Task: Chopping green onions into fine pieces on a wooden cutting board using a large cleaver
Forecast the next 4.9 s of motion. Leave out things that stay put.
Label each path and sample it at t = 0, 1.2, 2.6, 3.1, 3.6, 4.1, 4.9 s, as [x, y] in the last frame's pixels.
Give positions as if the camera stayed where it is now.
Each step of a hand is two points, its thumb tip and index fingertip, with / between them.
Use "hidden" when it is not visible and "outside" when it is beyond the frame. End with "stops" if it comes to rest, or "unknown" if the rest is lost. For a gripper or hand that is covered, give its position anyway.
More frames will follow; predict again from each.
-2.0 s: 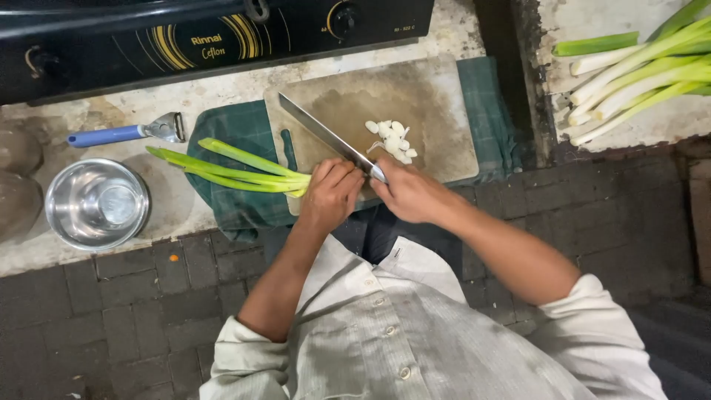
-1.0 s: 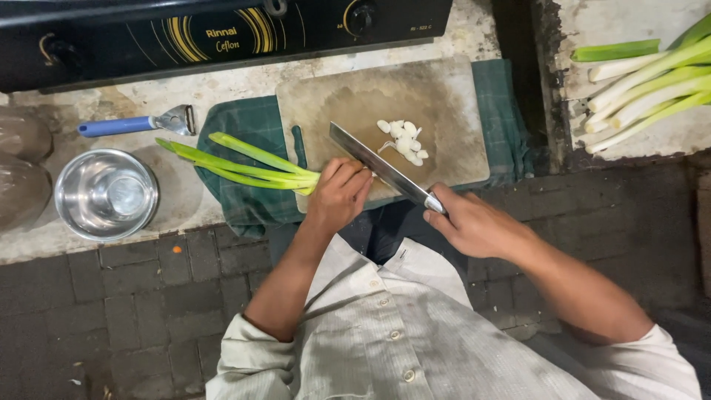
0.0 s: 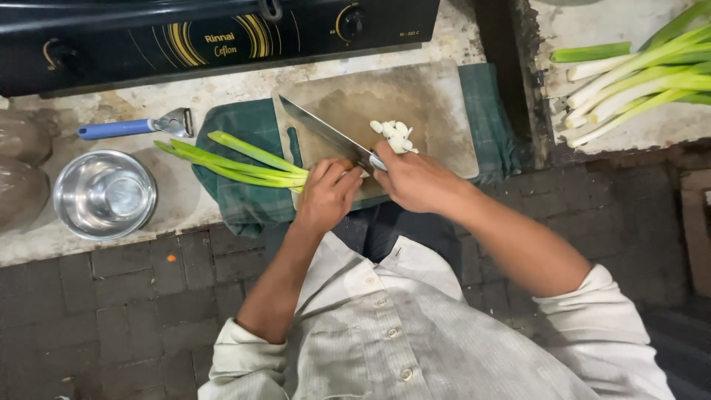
large steel cleaver: [333, 134] [340, 137] [355, 106] [402, 96] [378, 139] [361, 147] [409, 158]
green onion stalk: [262, 171] [261, 171] [266, 175] [276, 177] [273, 177] [273, 181] [268, 175]
left hand: [360, 178]/[361, 171] [358, 176]/[359, 172] [372, 178]/[372, 177] [406, 165]/[403, 158] [388, 176]/[384, 181] [430, 209]/[427, 176] [352, 185]/[352, 174]
right hand: [378, 172]/[384, 166] [384, 174]/[389, 166] [398, 154]/[398, 140] [442, 157]/[441, 135] [424, 193]/[420, 167] [422, 208]/[433, 193] [450, 220]/[452, 185]

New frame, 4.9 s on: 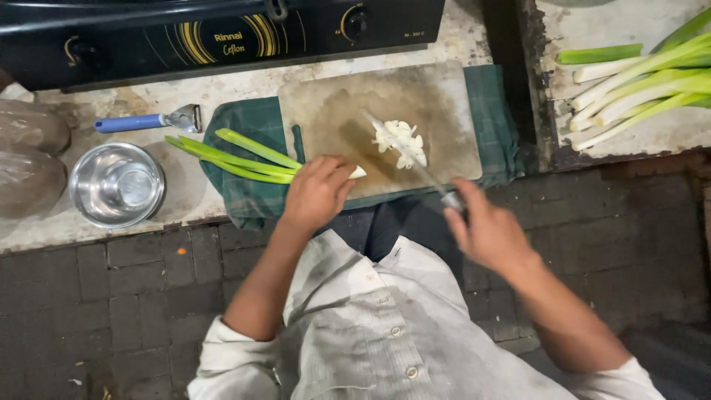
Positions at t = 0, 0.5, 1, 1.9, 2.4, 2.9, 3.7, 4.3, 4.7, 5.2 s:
large steel cleaver: [411, 156] [367, 176] [365, 178] [356, 170] [348, 161] [322, 141] [317, 138] [356, 172] [323, 142] [345, 161]
left hand: [353, 181]/[354, 170] [355, 176]/[355, 181] [354, 174]/[348, 184] [351, 173]/[347, 184] [351, 171]/[351, 178] [349, 173]/[350, 178] [349, 176]/[348, 179] [349, 175]/[350, 177] [349, 174]/[352, 174] [347, 172]/[351, 171]
right hand: [450, 218]/[454, 183] [414, 230]/[402, 200] [407, 231]/[411, 218] [401, 221]/[405, 216] [387, 213]/[396, 210] [363, 186]/[373, 186] [358, 184]/[366, 182] [398, 221]/[408, 220] [362, 188]/[369, 185] [390, 211]/[396, 209]

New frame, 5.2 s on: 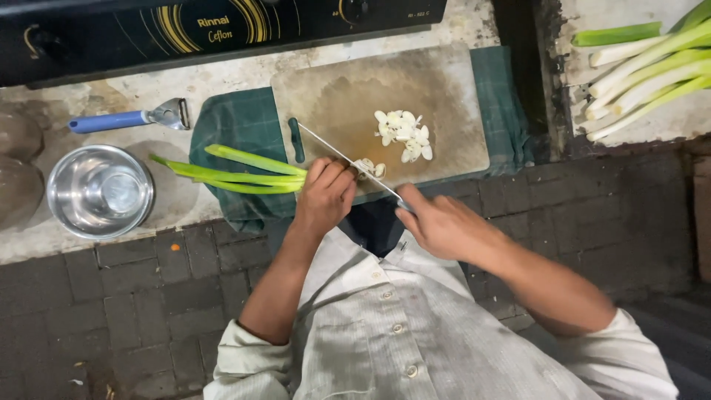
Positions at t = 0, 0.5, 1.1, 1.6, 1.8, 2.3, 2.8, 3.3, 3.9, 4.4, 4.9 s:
large steel cleaver: [351, 162] [335, 150] [347, 163] [337, 155] [314, 132] [358, 170] [343, 159] [330, 143] [391, 109] [374, 162] [352, 143]
green onion stalk: [260, 178] [260, 175] [259, 179] [259, 176] [257, 176] [257, 178] [255, 177] [258, 178] [268, 178] [274, 173] [272, 169]
right hand: [401, 216]/[407, 212] [378, 197]/[384, 194] [398, 217]/[403, 212] [377, 202]/[387, 200] [359, 185]/[370, 181] [406, 221]/[417, 223] [387, 213]/[395, 211] [370, 190]/[383, 190] [428, 162]/[435, 160] [419, 214]/[427, 212] [391, 190]/[403, 192]

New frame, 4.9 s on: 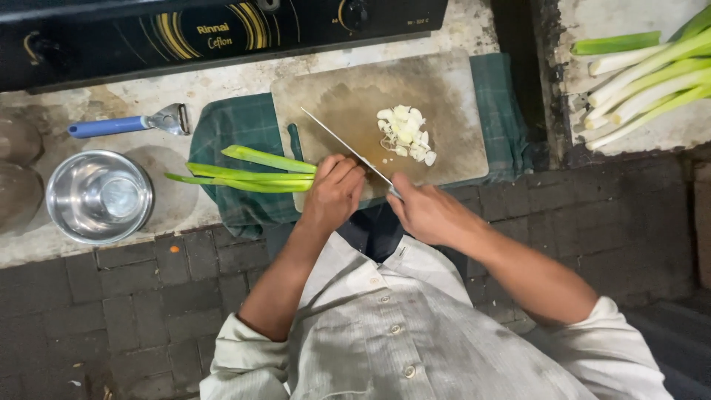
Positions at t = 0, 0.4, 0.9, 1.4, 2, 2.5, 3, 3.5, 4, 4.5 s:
large steel cleaver: [351, 150] [353, 155] [355, 158] [349, 148] [358, 165] [341, 149] [360, 170] [337, 149] [398, 115] [388, 131]
right hand: [390, 198]/[402, 199] [395, 205]/[410, 207] [397, 210]/[409, 211] [392, 199]/[402, 199] [404, 220]/[412, 216] [385, 195]/[395, 196] [405, 224]/[414, 220] [379, 196]/[388, 192] [430, 173]/[435, 167] [424, 189]/[428, 180]

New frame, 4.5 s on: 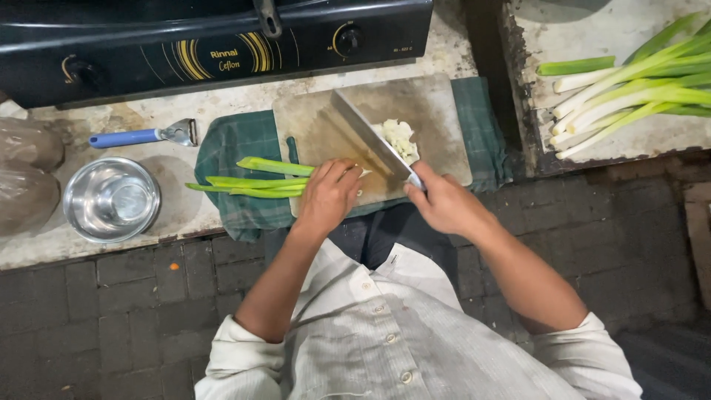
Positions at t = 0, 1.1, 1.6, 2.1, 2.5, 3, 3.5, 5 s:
large steel cleaver: [375, 139] [383, 156] [448, 129] [449, 129] [450, 129] [387, 150] [419, 130] [419, 117]
left hand: [358, 179]/[360, 172] [361, 180]/[358, 174] [382, 150]/[378, 155] [373, 141]/[368, 150] [355, 127]/[352, 129] [361, 181]/[359, 173] [358, 179]/[355, 179] [198, 306]/[196, 300]
right hand: [408, 191]/[413, 183] [422, 212]/[424, 202] [466, 190]/[470, 178] [465, 192]/[471, 173] [464, 190]/[469, 172] [420, 210]/[420, 190] [442, 193]/[446, 172] [427, 172]/[434, 144]

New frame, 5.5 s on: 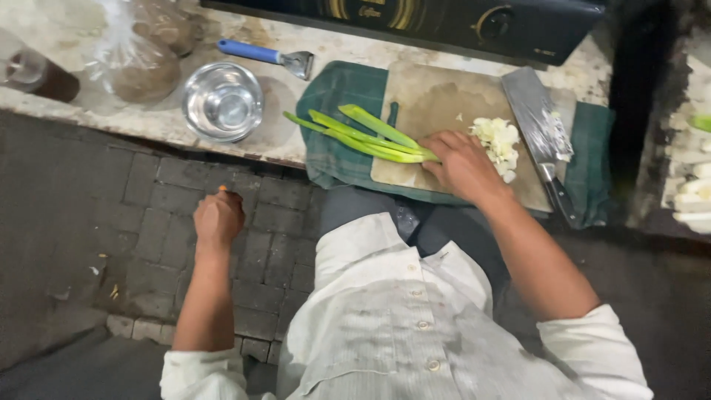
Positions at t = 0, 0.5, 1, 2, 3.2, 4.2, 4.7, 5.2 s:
large steel cleaver: [540, 124] [540, 124] [540, 124] [534, 129] [479, 134] [472, 122] [465, 111] [472, 127]
green onion stalk: [372, 141] [366, 155] [301, 165] [386, 149] [385, 137] stops
left hand: [230, 196]/[225, 207] [385, 191]/[374, 124] [315, 175]/[296, 157] [418, 170]/[438, 156] [466, 150]/[467, 153] [471, 148]/[469, 152] [466, 149]/[465, 153] [461, 150]/[460, 152]
right hand: [425, 167]/[423, 143] [431, 150]/[417, 147] [462, 159]/[462, 150] [545, 203]/[558, 188] [508, 200]/[510, 200] [498, 188]/[502, 192] [490, 176]/[498, 184] [504, 195]/[509, 201]

